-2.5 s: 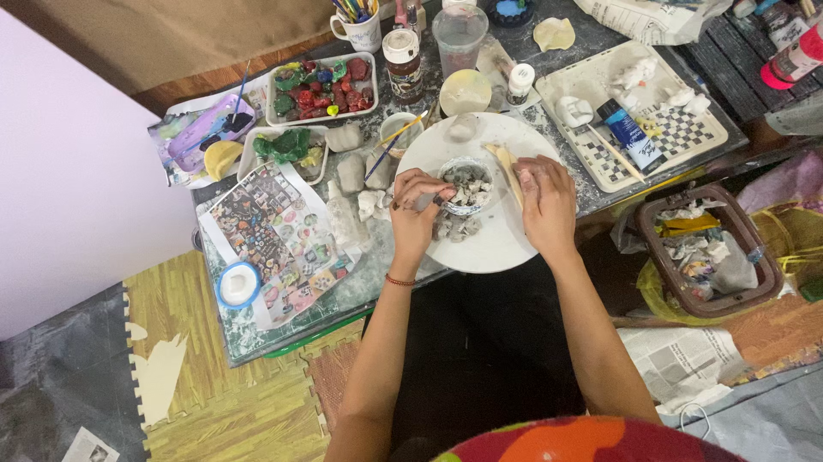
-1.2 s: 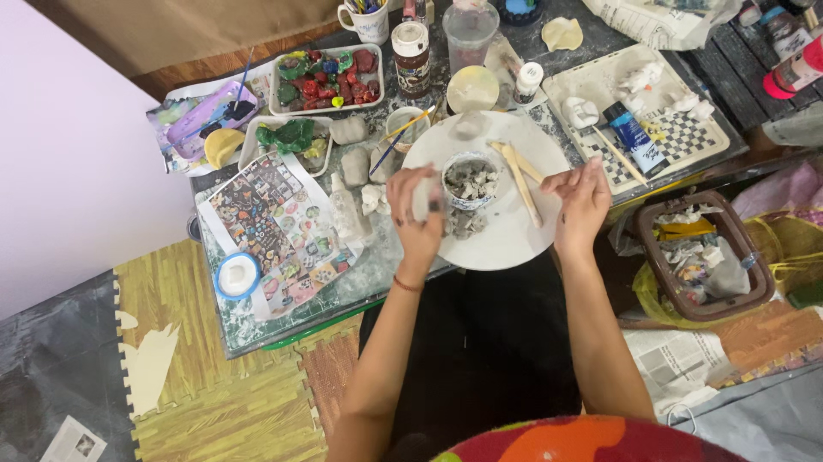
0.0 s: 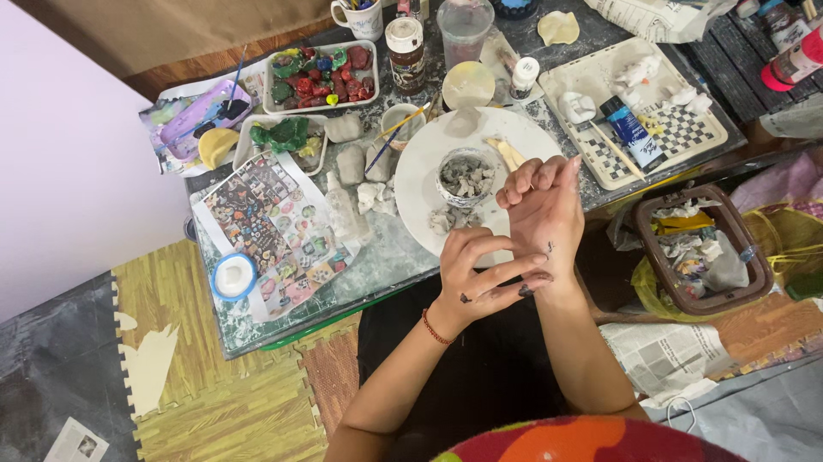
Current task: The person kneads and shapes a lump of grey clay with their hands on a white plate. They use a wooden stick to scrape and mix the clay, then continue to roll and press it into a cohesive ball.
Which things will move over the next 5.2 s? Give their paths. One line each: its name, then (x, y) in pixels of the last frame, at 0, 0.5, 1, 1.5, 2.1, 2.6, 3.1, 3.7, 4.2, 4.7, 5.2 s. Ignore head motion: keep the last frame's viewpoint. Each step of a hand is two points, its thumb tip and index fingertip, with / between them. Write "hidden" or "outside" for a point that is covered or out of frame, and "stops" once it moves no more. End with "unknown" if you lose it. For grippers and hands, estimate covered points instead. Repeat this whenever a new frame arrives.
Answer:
small cup of clay scraps: (464, 178) (464, 178) (464, 178) (464, 178) (461, 186) (460, 190) stops
wooden sculpting stick: (507, 158) (507, 158) (507, 158) (507, 158) (507, 158) (507, 158) (507, 158) (539, 162) (465, 187) (470, 183) (475, 180)
left hand: (548, 281)/(541, 259) (545, 268)/(542, 253) (390, 216)/(385, 154) (460, 237)/(408, 154) (468, 220)/(431, 144) (481, 221)/(435, 153) (481, 220)/(415, 153) (485, 227)/(422, 158) (488, 218)/(432, 164) (483, 216)/(438, 167) (482, 215)/(439, 168)
right hand: (583, 160)/(545, 183) (602, 160)/(571, 174) (497, 168)/(503, 151) (501, 180)/(500, 159) (461, 214)/(460, 185) (461, 194)/(460, 181) (516, 182)/(536, 168) (555, 151)/(553, 152) (507, 171)/(521, 198) (497, 179)/(500, 213) (507, 154)/(506, 188)

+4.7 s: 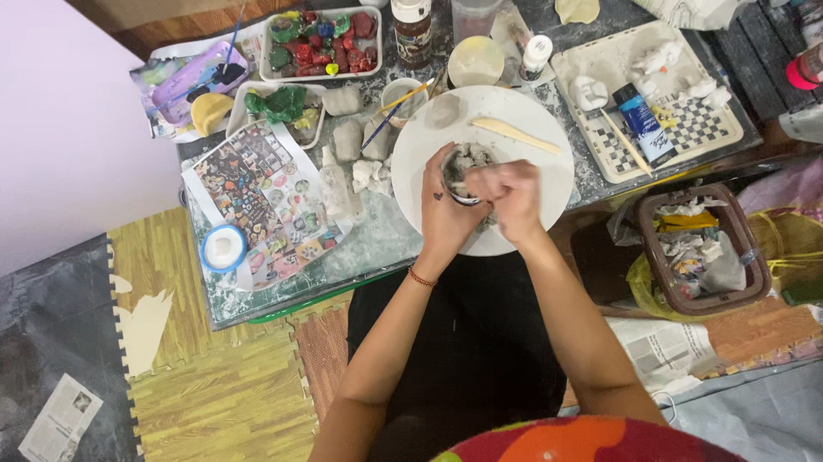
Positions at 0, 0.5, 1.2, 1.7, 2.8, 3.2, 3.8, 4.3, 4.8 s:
wooden sculpting stick: (484, 163) (488, 159) (495, 156) (498, 148) (501, 155) (502, 149) (531, 132) (564, 112) (562, 66)
lump of grey clay: hidden hidden hidden (467, 161) (473, 165) (470, 158) (473, 147) (475, 137) (479, 146)
left hand: (493, 197)/(450, 142) (493, 197)/(452, 143) (493, 194)/(455, 138) (492, 197)/(453, 140) (494, 196)/(455, 137) (473, 174)/(457, 128) (488, 118)/(486, 130) (512, 146)/(506, 126) (500, 150)/(512, 145)
right hand: (513, 159)/(512, 195) (525, 133)/(520, 169) (577, 115)/(548, 149) (598, 106)/(561, 135) (577, 106)/(548, 140) (586, 100)/(554, 131) (579, 103)/(544, 134) (590, 83)/(555, 130) (576, 33)/(558, 90)

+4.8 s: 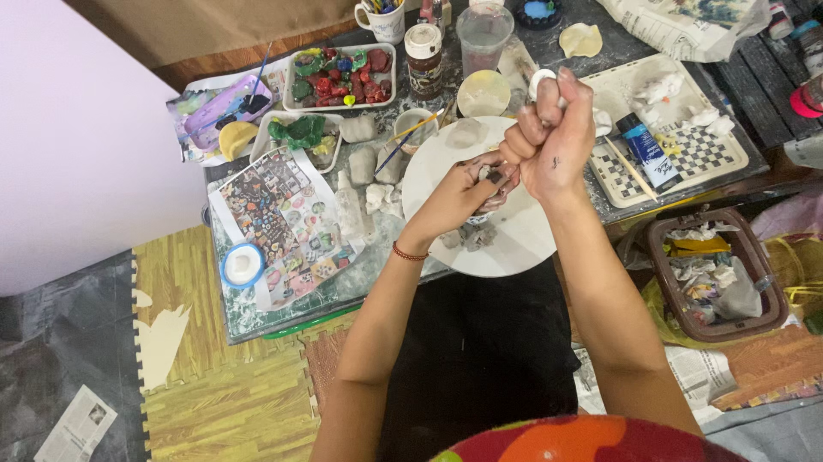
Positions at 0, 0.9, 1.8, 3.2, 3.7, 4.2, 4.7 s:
wooden sculpting stick: (561, 103) (536, 159) (511, 178) stops
lump of grey clay: (486, 173) (439, 192) (493, 178) (520, 214) (546, 210) (538, 214) (541, 226)
left hand: (506, 177)/(517, 172) (424, 159)/(436, 201) (467, 150)/(498, 115) (512, 201)/(545, 192) (545, 222)/(548, 168) (541, 228)/(527, 151) (537, 228)/(547, 183)
right hand: (573, 73)/(559, 123) (661, 76)/(617, 127) (541, 205)/(548, 187) (533, 212)/(530, 194) (565, 222)/(536, 192) (552, 220)/(545, 199) (545, 220)/(535, 215)

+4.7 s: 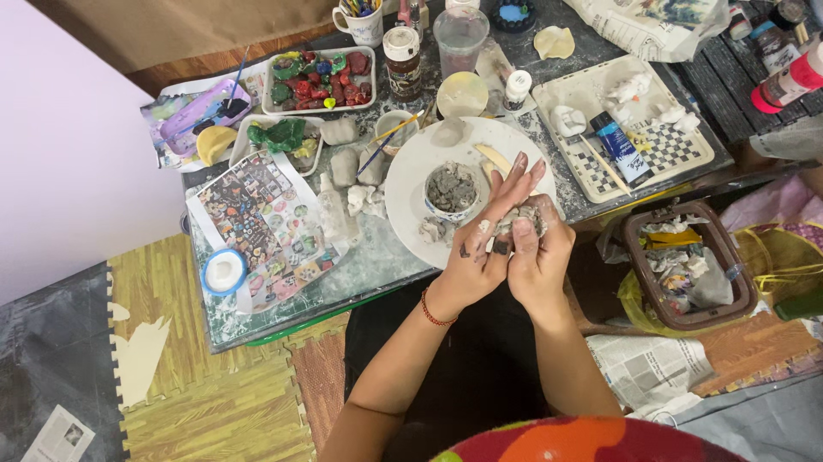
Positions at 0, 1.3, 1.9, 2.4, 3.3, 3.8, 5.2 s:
lump of grey clay: (521, 221) (513, 247) (518, 224) (515, 221) (518, 209) (504, 202) (495, 197)
left hand: (517, 222)/(524, 177) (503, 252)/(526, 218) (492, 230)/(508, 177) (493, 224)/(487, 161) (516, 217)/(519, 187) (504, 202)/(509, 189) (491, 195)/(490, 188)
right hand: (524, 214)/(514, 211) (543, 251)/(508, 221) (519, 212)/(508, 212) (525, 212)/(508, 210) (560, 220)/(565, 157) (561, 210)/(544, 180) (537, 200)/(514, 158)

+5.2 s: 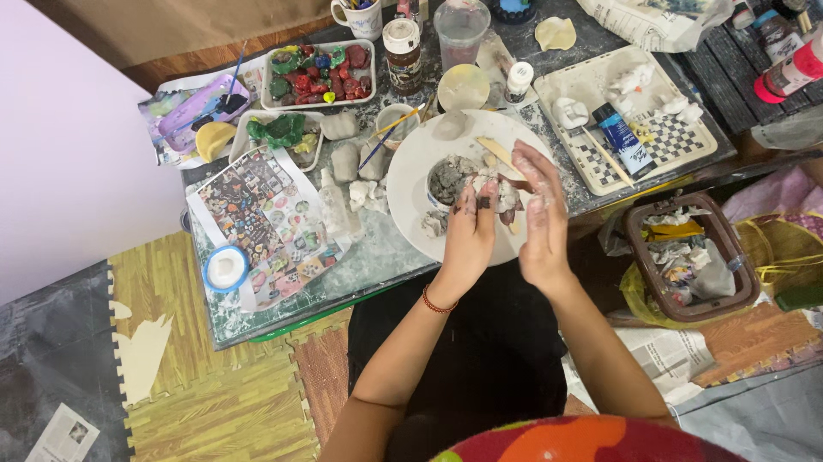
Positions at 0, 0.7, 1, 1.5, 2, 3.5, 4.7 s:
lump of grey clay: (495, 193) (488, 188) (491, 193) (493, 191) (500, 192) (504, 204) (521, 201)
left hand: (492, 191)/(490, 184) (501, 203)/(495, 196) (500, 197)/(494, 181) (496, 194)/(474, 168) (496, 204)/(495, 184) (514, 217)/(520, 212) (512, 212)/(504, 182)
right hand: (538, 196)/(516, 153) (498, 208)/(508, 135) (499, 232)/(501, 145) (523, 197)/(493, 164) (532, 193)/(497, 168) (542, 198)/(532, 174) (560, 187)/(559, 177)

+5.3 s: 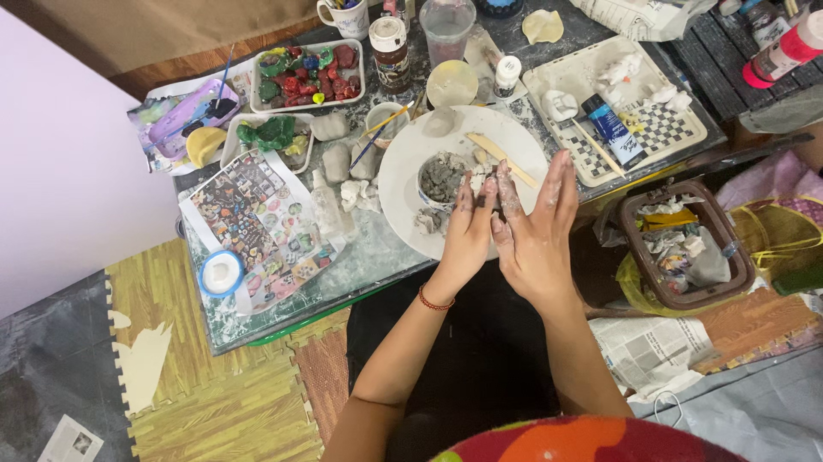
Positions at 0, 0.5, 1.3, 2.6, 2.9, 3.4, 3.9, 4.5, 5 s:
lump of grey clay: (486, 185) (507, 192) (504, 196) (495, 189) (495, 192) (493, 187) (490, 186) (475, 194) (497, 183)
left hand: (491, 194)/(483, 170) (498, 215)/(490, 178) (502, 210)/(508, 195) (493, 214)/(491, 185) (479, 191)/(502, 172) (479, 183)/(508, 165) (473, 178)/(494, 169) (464, 178)/(483, 175) (491, 186)/(497, 145)
right hand: (495, 216)/(500, 168) (502, 179)/(498, 170) (516, 179)/(505, 170) (508, 189)/(533, 124) (508, 189)/(537, 162) (506, 191)/(513, 183) (499, 198)/(509, 182) (489, 203)/(493, 194) (515, 189)/(512, 178)

